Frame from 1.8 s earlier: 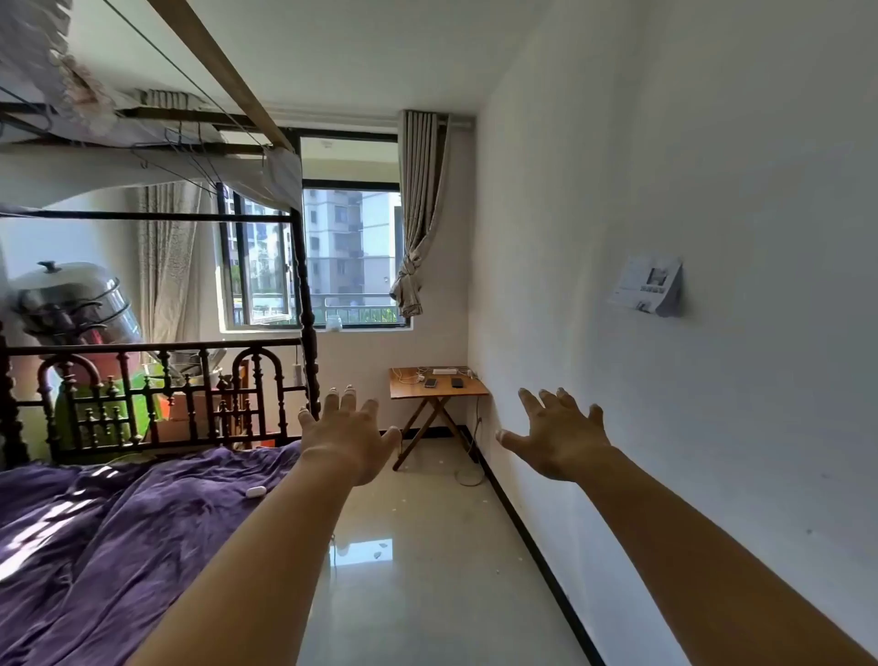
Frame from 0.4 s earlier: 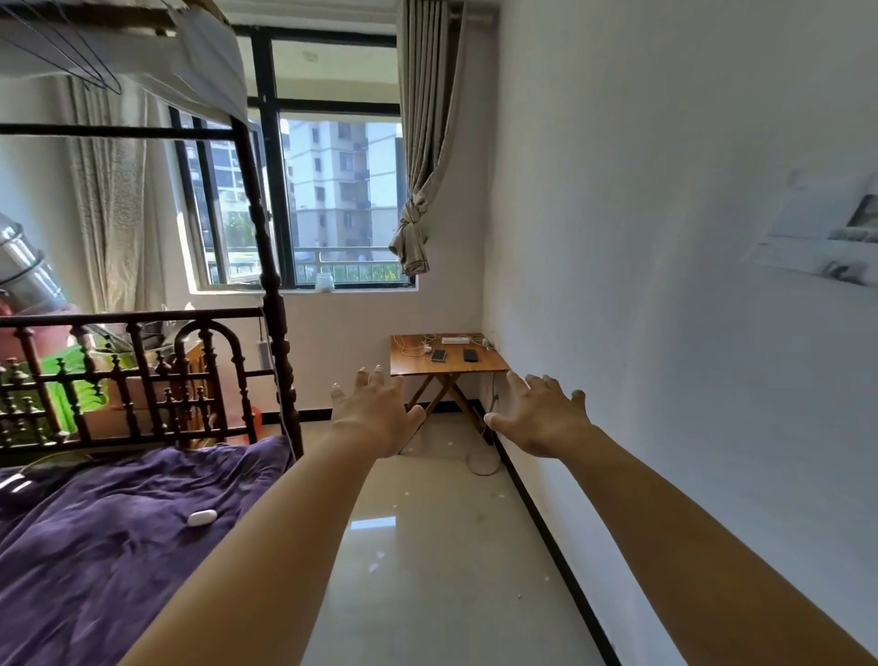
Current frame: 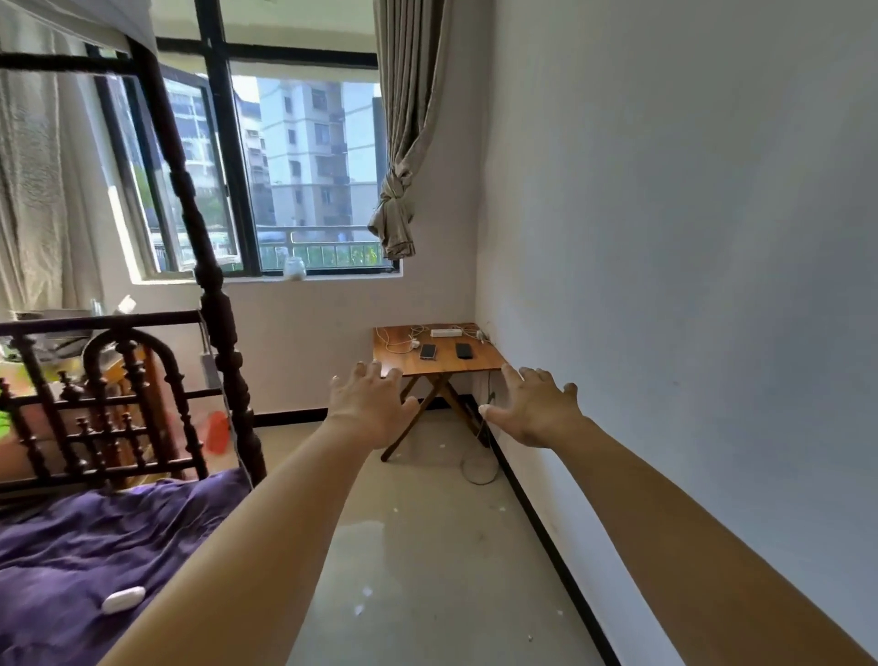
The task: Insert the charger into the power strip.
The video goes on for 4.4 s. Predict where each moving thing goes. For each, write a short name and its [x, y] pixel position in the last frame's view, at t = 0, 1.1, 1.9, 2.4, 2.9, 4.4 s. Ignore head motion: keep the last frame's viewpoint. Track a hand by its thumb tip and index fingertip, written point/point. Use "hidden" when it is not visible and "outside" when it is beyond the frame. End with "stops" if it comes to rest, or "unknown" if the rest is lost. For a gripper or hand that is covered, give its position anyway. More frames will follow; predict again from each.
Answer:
small white charger: hidden [479, 333] [479, 333] [479, 333] [479, 333] [463, 315]
left hand: [416, 395]/[398, 367] [431, 301]/[425, 298] [441, 296]/[436, 294] [444, 308]/[441, 309] [450, 335]/[447, 335] [453, 328]/[451, 321]
right hand: [482, 402]/[506, 358] [453, 306]/[462, 295] [457, 302]/[463, 297] [458, 314]/[465, 312] [469, 331]/[474, 331] [462, 312]/[463, 315]

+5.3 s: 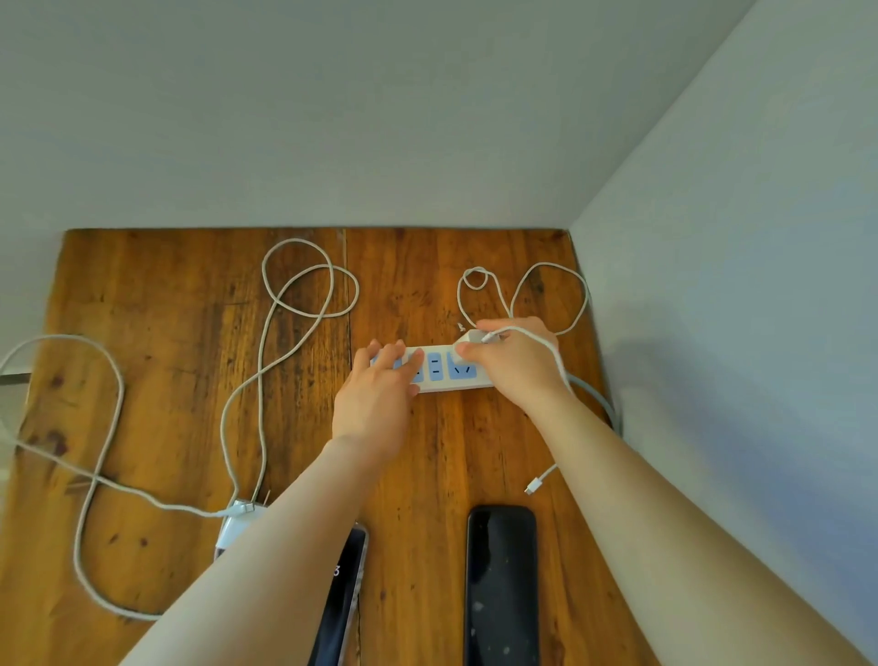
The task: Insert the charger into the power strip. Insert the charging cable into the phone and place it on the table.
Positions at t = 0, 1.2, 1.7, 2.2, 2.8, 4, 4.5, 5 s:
black phone: [502, 588] [502, 588] [502, 588] [505, 588] [491, 624] outside outside outside
small white charger: [473, 341] [471, 360] stops
thin white charging cable: [510, 302] [538, 338] [538, 338] [600, 453] [657, 584] outside outside outside
left hand: [404, 396]/[416, 341] [427, 398]/[432, 346] [505, 565]/[456, 504] [528, 622]/[457, 536] [497, 648]/[477, 624] outside outside outside
right hand: [463, 339]/[480, 321] [466, 397]/[500, 349] [567, 503]/[552, 482] [563, 564]/[569, 606] outside unknown

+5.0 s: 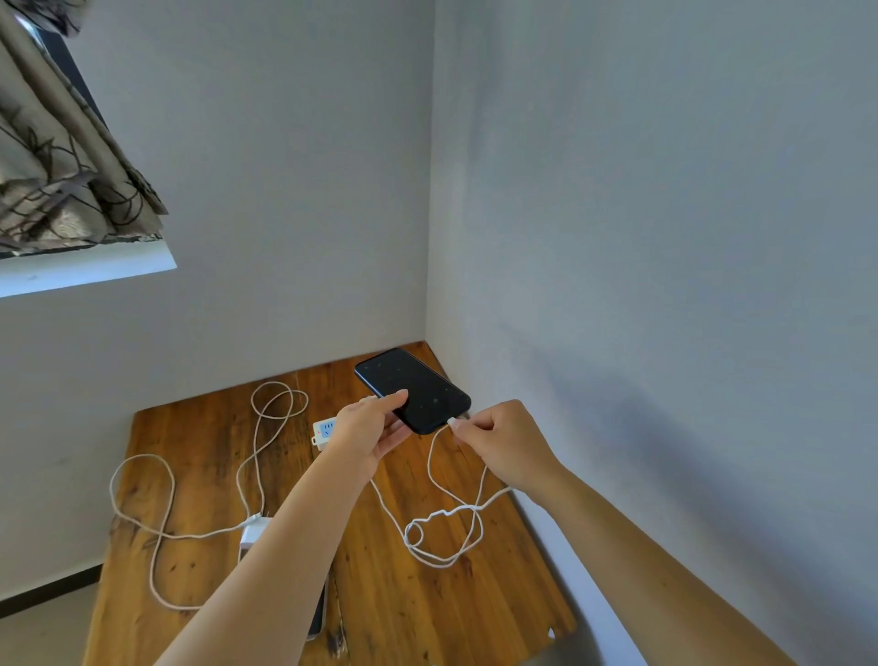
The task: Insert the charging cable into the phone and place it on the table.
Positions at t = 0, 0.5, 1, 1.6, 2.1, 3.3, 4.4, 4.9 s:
black phone: [413, 390] [410, 396] [410, 404] [410, 404] [410, 405] [398, 410] [425, 475] [416, 480]
thin white charging cable: [442, 529] [438, 533] [438, 532] [436, 526] [435, 523] [443, 515] [451, 548] [412, 539]
left hand: [408, 392]/[397, 395] [403, 400]/[395, 406] [399, 415]/[393, 411] [398, 414]/[395, 412] [399, 413]/[396, 412] [389, 418]/[383, 417] [422, 481]/[413, 492] [362, 509]/[365, 510]
right hand: [452, 416]/[466, 449] [448, 429]/[449, 459] [454, 447]/[447, 467] [452, 448]/[445, 464] [452, 447]/[444, 460] [475, 446]/[474, 456] [481, 510]/[477, 512] [426, 513]/[426, 525]

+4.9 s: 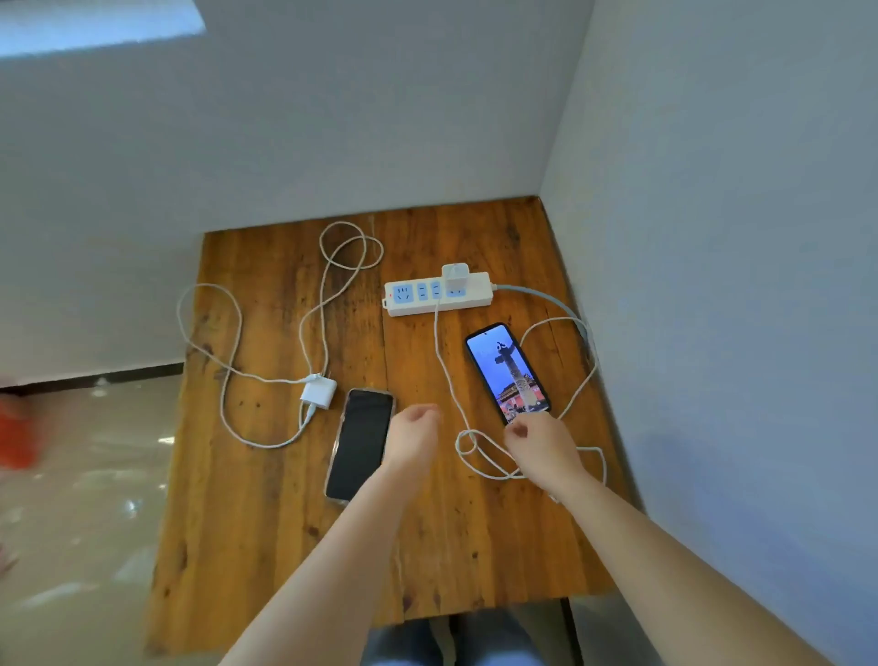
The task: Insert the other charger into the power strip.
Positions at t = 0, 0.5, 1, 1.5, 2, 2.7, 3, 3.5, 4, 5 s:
large white charger: [318, 391] [318, 391] [320, 391] [343, 308] [416, 283] [407, 272] [398, 274] stops
long white charging cable: [310, 319] [310, 319] [310, 319] [304, 314] [327, 294] stops
left hand: [432, 408]/[435, 405] [239, 437]/[251, 425] [240, 432]/[257, 396] [331, 388]/[348, 369] [367, 315]/[369, 280] [382, 326]/[396, 287] [381, 329]/[396, 288] [383, 336]/[396, 295] [383, 329]/[396, 296] [372, 329]/[382, 298]
right hand: [506, 428]/[504, 440] [338, 437]/[336, 444] [310, 407]/[320, 407] [356, 324]/[341, 334] [422, 272]/[431, 278] [417, 259]/[422, 262] [408, 258]/[410, 260] [396, 261]/[405, 267] [394, 261]/[402, 268] [390, 279]/[406, 261]

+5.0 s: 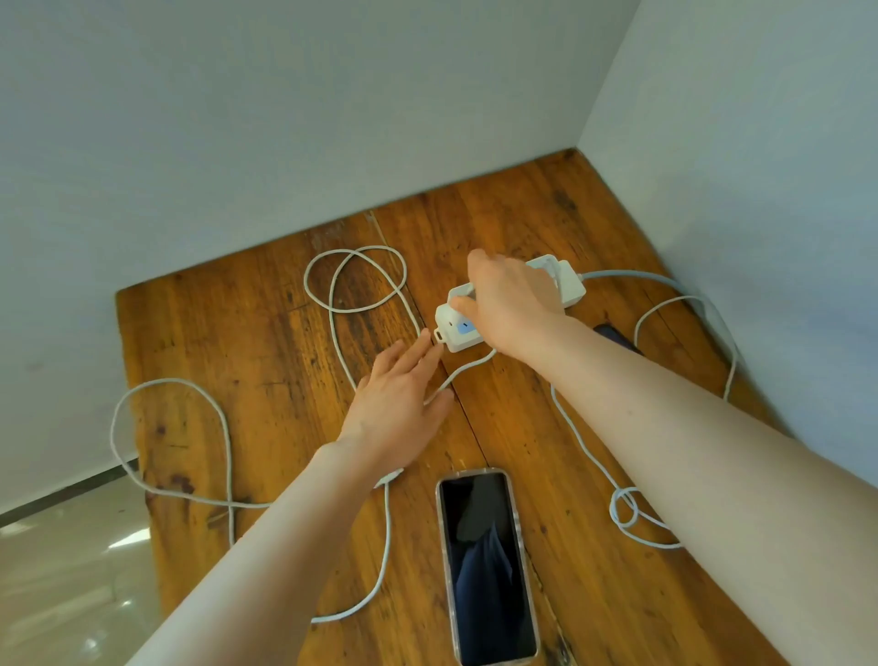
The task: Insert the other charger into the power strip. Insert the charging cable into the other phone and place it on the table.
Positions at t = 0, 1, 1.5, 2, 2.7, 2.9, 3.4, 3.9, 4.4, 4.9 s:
phone in clear case: [486, 567] [486, 567] [485, 558] [484, 579] outside outside outside outside outside outside
long white charging cable: [338, 347] [383, 450] [425, 518] [426, 530] outside outside hidden outside outside outside
left hand: [449, 385]/[442, 332] [297, 580]/[303, 599] [470, 619]/[449, 585] [464, 631]/[458, 622] outside unknown
right hand: [455, 302]/[468, 269] [397, 524]/[373, 543] [548, 651]/outside outside unknown

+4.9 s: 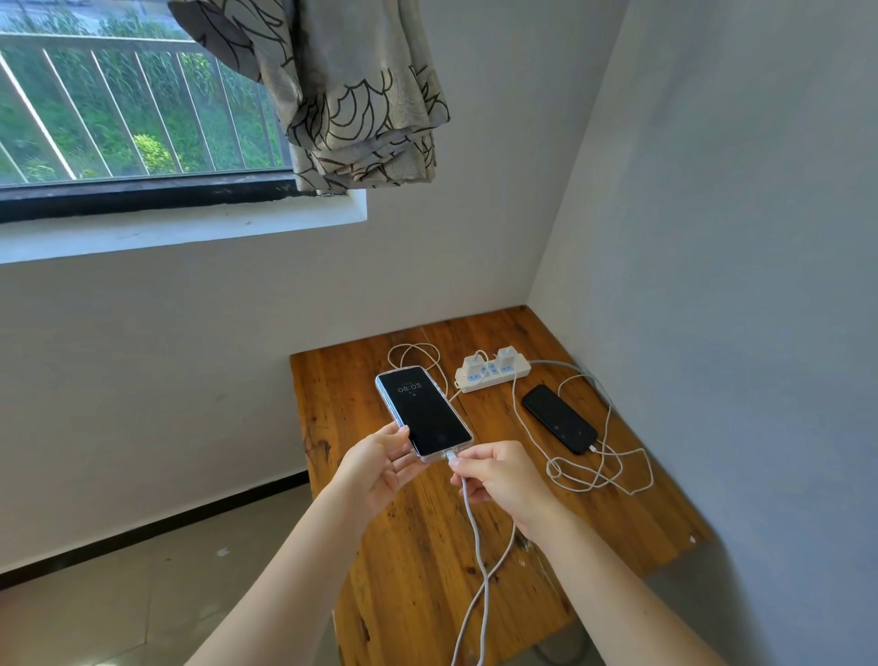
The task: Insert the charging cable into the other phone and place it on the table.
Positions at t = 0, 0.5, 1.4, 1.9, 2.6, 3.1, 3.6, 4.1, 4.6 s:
phone in clear case: [425, 412] [424, 409] [423, 407] [421, 405] [417, 403] [418, 399] [419, 399] [411, 389] [439, 442]
long white charging cable: [486, 570] [484, 571] [482, 572] [478, 570] [474, 565] [472, 561] [469, 558] [483, 538] [518, 467]
left hand: [414, 438]/[411, 422] [414, 436]/[411, 418] [414, 435]/[414, 416] [412, 431]/[413, 413] [408, 429]/[410, 409] [407, 426]/[410, 407] [408, 425]/[413, 405] [407, 415]/[407, 400] [438, 459]/[430, 451]
right hand: [453, 458]/[444, 470] [452, 457]/[443, 468] [450, 458]/[441, 466] [447, 458]/[440, 462] [444, 453]/[438, 455] [444, 449]/[437, 450] [443, 452]/[438, 453] [448, 453]/[443, 450] [528, 463]/[525, 458]

